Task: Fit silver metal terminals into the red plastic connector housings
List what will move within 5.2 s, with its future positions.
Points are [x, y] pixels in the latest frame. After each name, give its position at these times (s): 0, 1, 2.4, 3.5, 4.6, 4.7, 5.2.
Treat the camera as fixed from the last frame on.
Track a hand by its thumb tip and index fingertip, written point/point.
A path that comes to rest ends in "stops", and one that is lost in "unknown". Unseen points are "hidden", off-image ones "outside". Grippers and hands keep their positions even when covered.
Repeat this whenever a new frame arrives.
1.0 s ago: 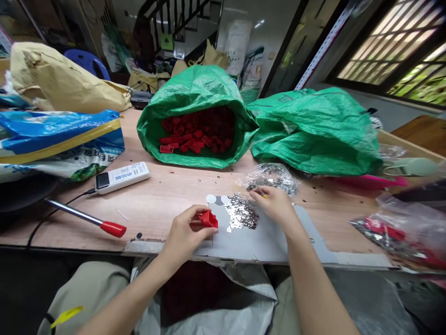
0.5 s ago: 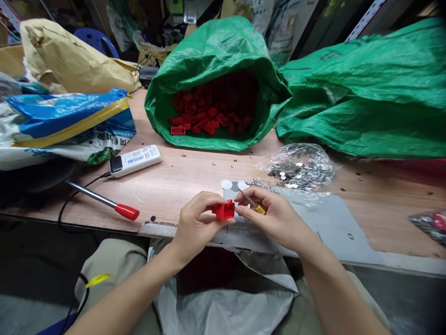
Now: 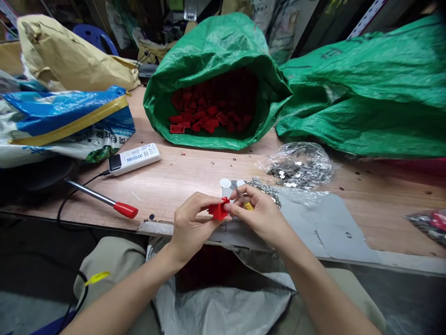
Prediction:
red plastic connector housing: [220, 210] [224, 214] [225, 219] stops
small yellow-handled screwdriver: [246, 205] [234, 201] [249, 210] [242, 220] [238, 219] stops
left hand: [227, 217]/[225, 202] [235, 225]/[223, 204] [230, 224]/[221, 219] [231, 224]/[233, 213] stops
right hand: [223, 205]/[230, 202] [230, 212]/[231, 219] [233, 209]/[242, 222] [243, 221]/[245, 227] stops

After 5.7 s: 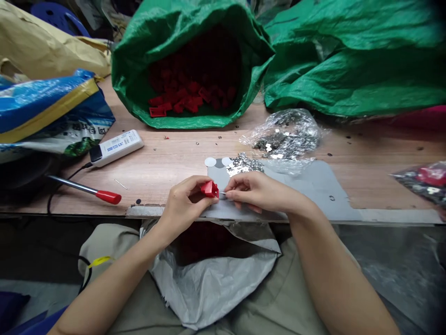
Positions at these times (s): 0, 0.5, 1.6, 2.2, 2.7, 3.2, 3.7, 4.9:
red plastic connector housing: [210, 190] [188, 179] hidden hidden hidden hidden hidden hidden
red plastic connector housing: hidden hidden hidden [186, 169] [206, 182] [208, 185] [210, 187] [192, 189]
small yellow-handled screwdriver: [226, 194] hidden hidden [204, 164] [269, 159] [281, 154] [278, 155] [233, 176]
left hand: [217, 197]/[211, 180] [184, 164]/[196, 180] [214, 242]/[213, 234] [194, 175]/[189, 155] [212, 188]/[212, 179] [213, 190]/[213, 181] [214, 193]/[214, 184] [203, 181]/[207, 180]
right hand: [225, 193]/[225, 196] [205, 187]/[192, 173] unknown

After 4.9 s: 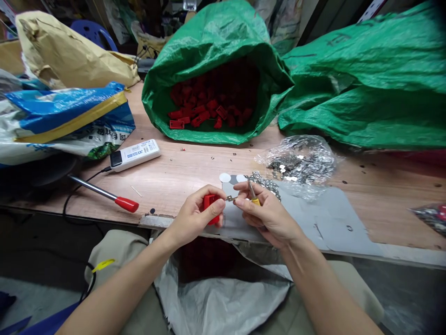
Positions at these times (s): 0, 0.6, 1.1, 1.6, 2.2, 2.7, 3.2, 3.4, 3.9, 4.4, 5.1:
red plastic connector housing: [211, 207] [220, 213] [225, 221] [223, 222] [217, 237] [224, 219] [222, 211] stops
small yellow-handled screwdriver: [254, 198] [253, 206] [251, 211] [250, 210] [245, 216] [280, 192] [255, 171] [254, 173] [249, 204] [247, 207] [240, 213]
left hand: [225, 201]/[226, 198] [227, 217]/[231, 205] [234, 228]/[237, 213] [235, 229]/[236, 214] [228, 243]/[228, 230] [233, 232]/[231, 212] [230, 219]/[233, 203] [230, 219]/[234, 203] [230, 220]/[228, 207] [229, 220]/[225, 210] [228, 219]/[230, 209]
right hand: [236, 199]/[234, 190] [231, 205]/[231, 196] [235, 215]/[230, 213] [231, 214]/[238, 220] [226, 225]/[221, 228] [252, 189]/[249, 189] [249, 175]/[248, 180] [249, 175]/[248, 180] [237, 207]/[242, 217] [235, 205]/[238, 217] [242, 214]/[241, 221]

